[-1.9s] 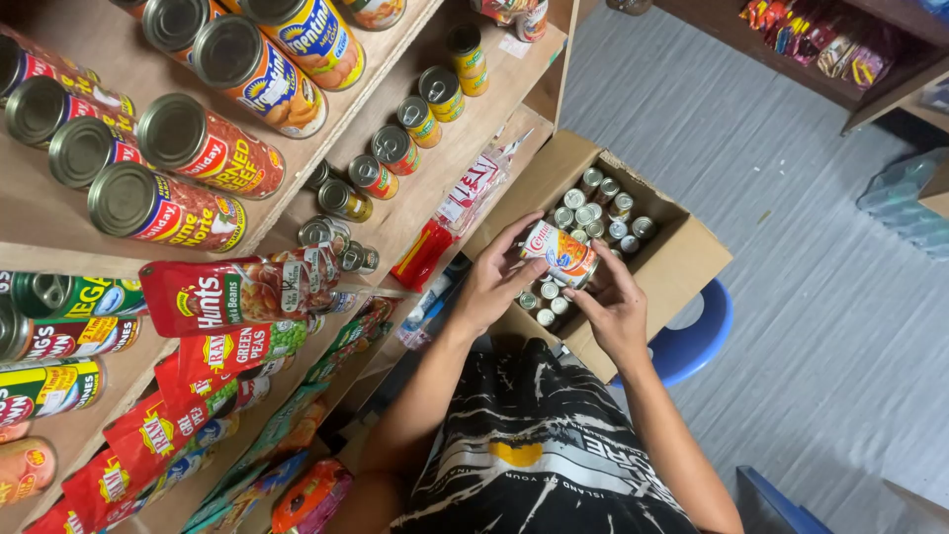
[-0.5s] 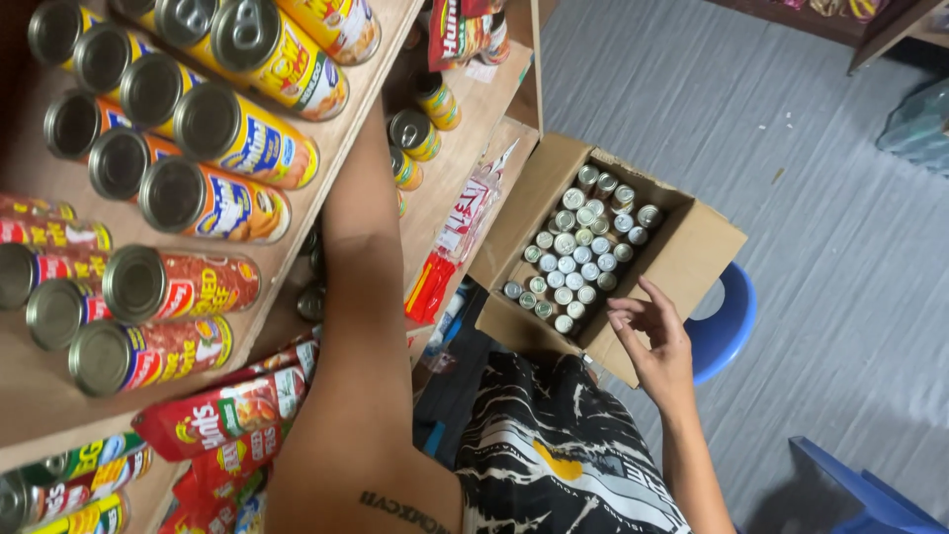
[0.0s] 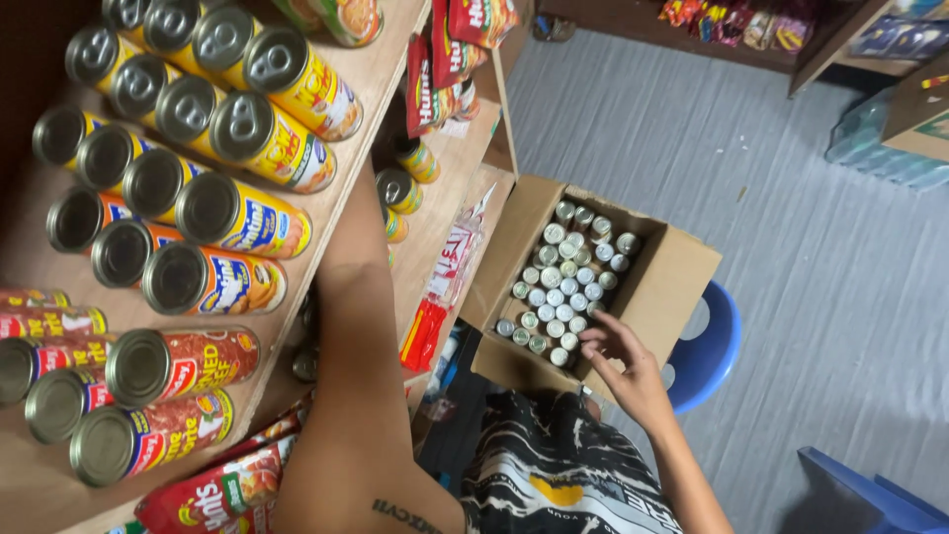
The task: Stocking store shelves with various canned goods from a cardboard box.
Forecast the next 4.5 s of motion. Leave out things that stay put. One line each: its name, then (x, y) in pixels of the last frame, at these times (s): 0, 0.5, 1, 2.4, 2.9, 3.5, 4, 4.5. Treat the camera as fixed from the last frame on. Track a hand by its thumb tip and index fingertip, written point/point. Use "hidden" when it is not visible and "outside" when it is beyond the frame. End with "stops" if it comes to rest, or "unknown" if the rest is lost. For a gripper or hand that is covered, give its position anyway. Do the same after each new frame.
white and orange Carnation milk can: (506, 326) (506, 326) (506, 326) (492, 307) (492, 310) (556, 300) (588, 298) (561, 259)
right hand: (587, 351)/(595, 312) (598, 343)/(599, 312) (572, 317)/(571, 295) (578, 353)/(571, 324) (580, 360)/(571, 329) (572, 324)/(579, 291) (589, 322)/(604, 287) (595, 310)/(614, 254)

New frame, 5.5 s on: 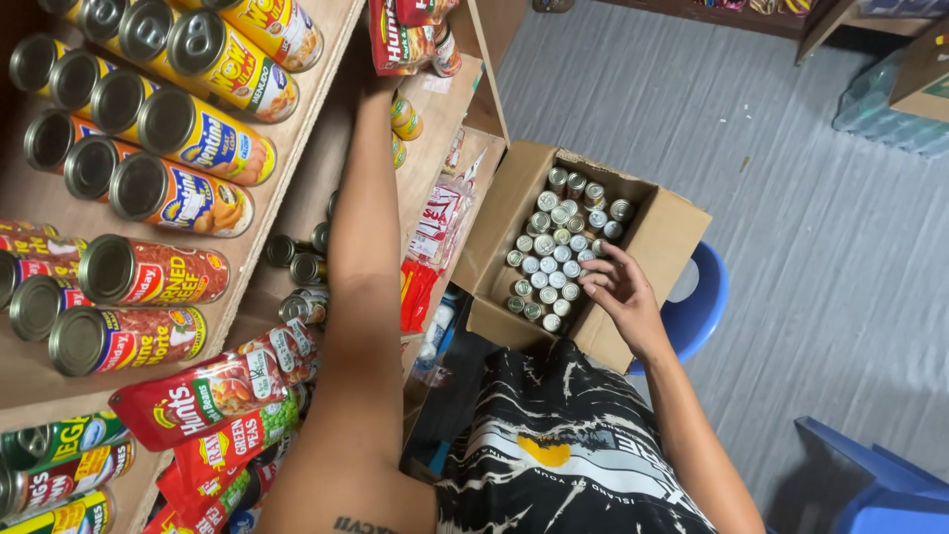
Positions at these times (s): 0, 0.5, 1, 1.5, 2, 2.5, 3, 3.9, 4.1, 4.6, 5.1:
yellow Wow Ulam can: (532, 311) (532, 311) (532, 311) (532, 311) (517, 272) (517, 288) (531, 275) (482, 242) (435, 244) (336, 307) (337, 316)
left hand: (421, 35)/(380, 4) (400, 47)/(380, 39) (498, 213)/(480, 180) (527, 263)/(517, 246) (525, 282)/(516, 266) (533, 290)/(525, 283) (537, 286)/(515, 277) (485, 252)/(463, 209) (450, 252)/(418, 214) (357, 313)/(294, 282) (374, 314)/(332, 293)
right hand: (589, 288)/(600, 245) (584, 283)/(590, 250) (559, 276)/(563, 255) (568, 286)/(587, 240) (566, 284)/(584, 236) (564, 285)/(585, 233) (564, 289)/(582, 235) (529, 237)/(503, 257) (488, 254)/(471, 234) (414, 294)/(393, 272) (402, 304)/(377, 265)

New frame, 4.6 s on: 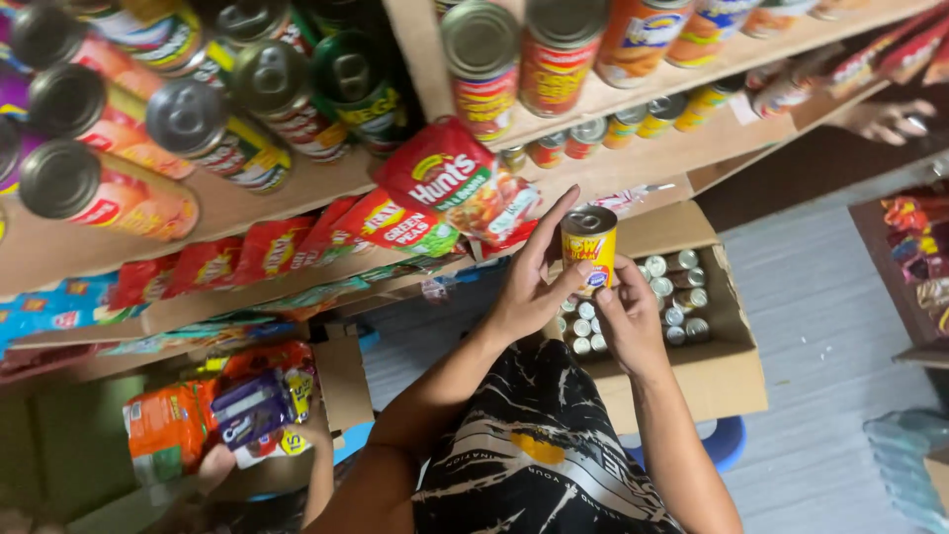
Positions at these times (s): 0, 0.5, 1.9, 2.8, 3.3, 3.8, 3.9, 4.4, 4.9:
yellow Wow Ulam can: (589, 248) (577, 251) (576, 237) outside outside outside outside outside (646, 130)
left hand: (591, 266)/(574, 195) (579, 273)/(563, 222) (566, 272)/(549, 225) (571, 280)/(569, 235) (560, 271)/(561, 241) (563, 271)/(567, 245) (567, 270)/(571, 243) (604, 245)/(618, 205) (587, 208)/(611, 131)
right hand: (600, 288)/(595, 255) (583, 283)/(596, 240) (590, 240)/(600, 191) outside unknown

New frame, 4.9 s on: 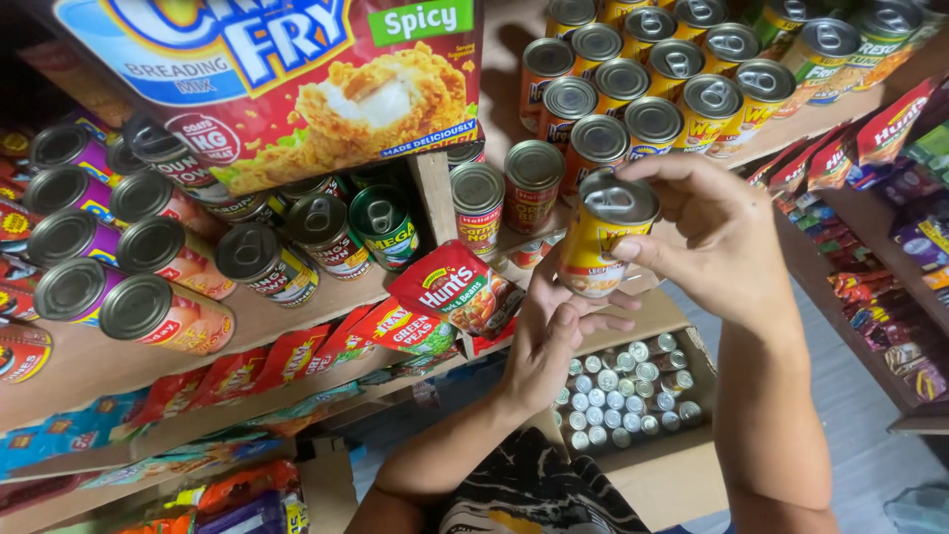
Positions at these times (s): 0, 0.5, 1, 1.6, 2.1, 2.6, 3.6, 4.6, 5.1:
yellow Wow Ulam can: (605, 234) (602, 254) (695, 199) (793, 64) (751, 35) outside hidden hidden hidden
left hand: (569, 302)/(579, 239) (572, 300)/(581, 249) (590, 310)/(595, 249) (600, 320)/(623, 301) (591, 312)/(613, 300) (590, 324)/(609, 311) (593, 334)/(609, 319) (574, 334)/(584, 313) (580, 387)/(572, 391)
right hand: (618, 247)/(629, 173) (612, 286)/(629, 197) (691, 231)/(721, 154) (790, 66)/(830, 13) (757, 29)/outside outside (637, 8)/outside unknown

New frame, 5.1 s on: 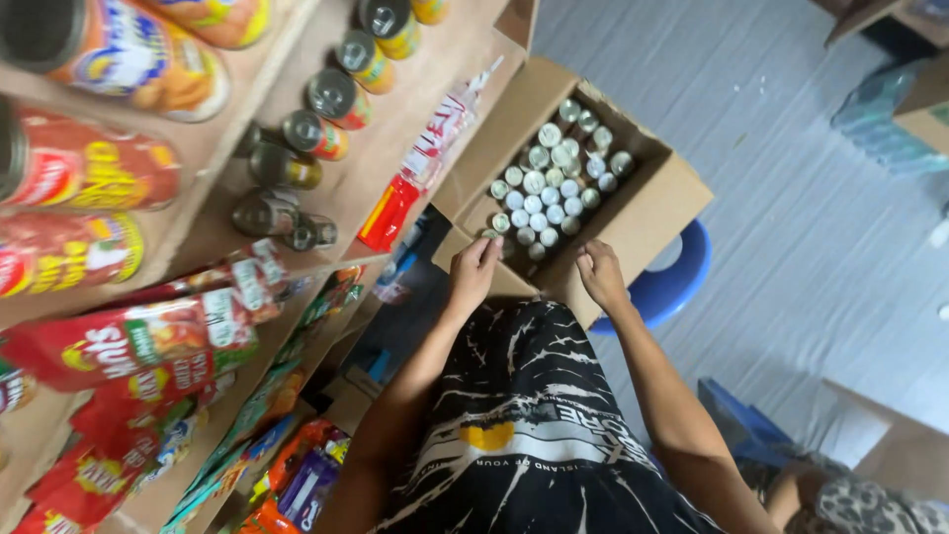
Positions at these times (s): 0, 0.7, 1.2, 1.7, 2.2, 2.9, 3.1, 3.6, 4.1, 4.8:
yellow Wow Ulam can: (537, 252) (537, 252) (542, 254) (542, 254) (550, 245) (548, 273) (540, 266) (492, 293) (458, 320) (445, 302)
left hand: (501, 242)/(499, 249) (548, 271)/(543, 261) (548, 262)/(545, 252) (549, 252)/(547, 250) (554, 256)/(533, 244) (535, 283)/(526, 253) (527, 277)/(518, 247) (480, 295)/(468, 265) (456, 317)/(441, 284) (401, 293)/(427, 263)
right hand: (578, 253)/(579, 251) (574, 272)/(580, 242) (568, 278)/(574, 249) (569, 280)/(576, 250) (572, 277)/(578, 248) (568, 282)/(563, 258) (554, 290)/(558, 259) (526, 318)/(521, 280) (488, 358)/(493, 324) (483, 334)/(484, 304)

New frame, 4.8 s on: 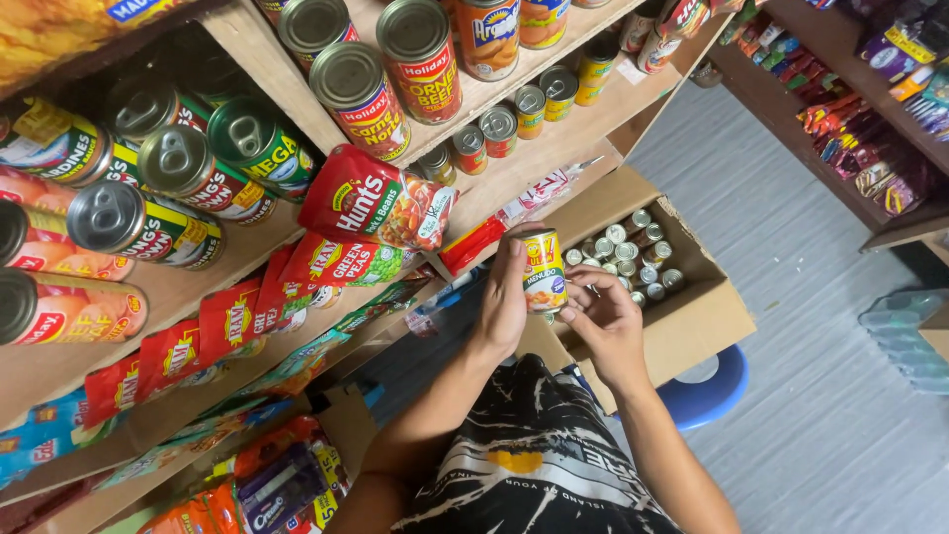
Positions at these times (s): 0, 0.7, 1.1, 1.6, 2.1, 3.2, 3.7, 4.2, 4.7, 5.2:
yellow Wow Ulam can: (541, 270) (565, 248) (600, 33) hidden hidden hidden hidden hidden hidden hidden
left hand: (513, 245)/(540, 231) (572, 264)/(552, 206) (521, 272)/(503, 211) (525, 291)/(518, 250) (520, 284)/(518, 249) (503, 279)/(500, 247) (525, 280)/(525, 257) (558, 315)/(552, 317) (602, 327)/(583, 337) (613, 340)/(603, 335)
right hand: (562, 311)/(575, 284) (558, 278)/(583, 202) (580, 78)/outside unknown

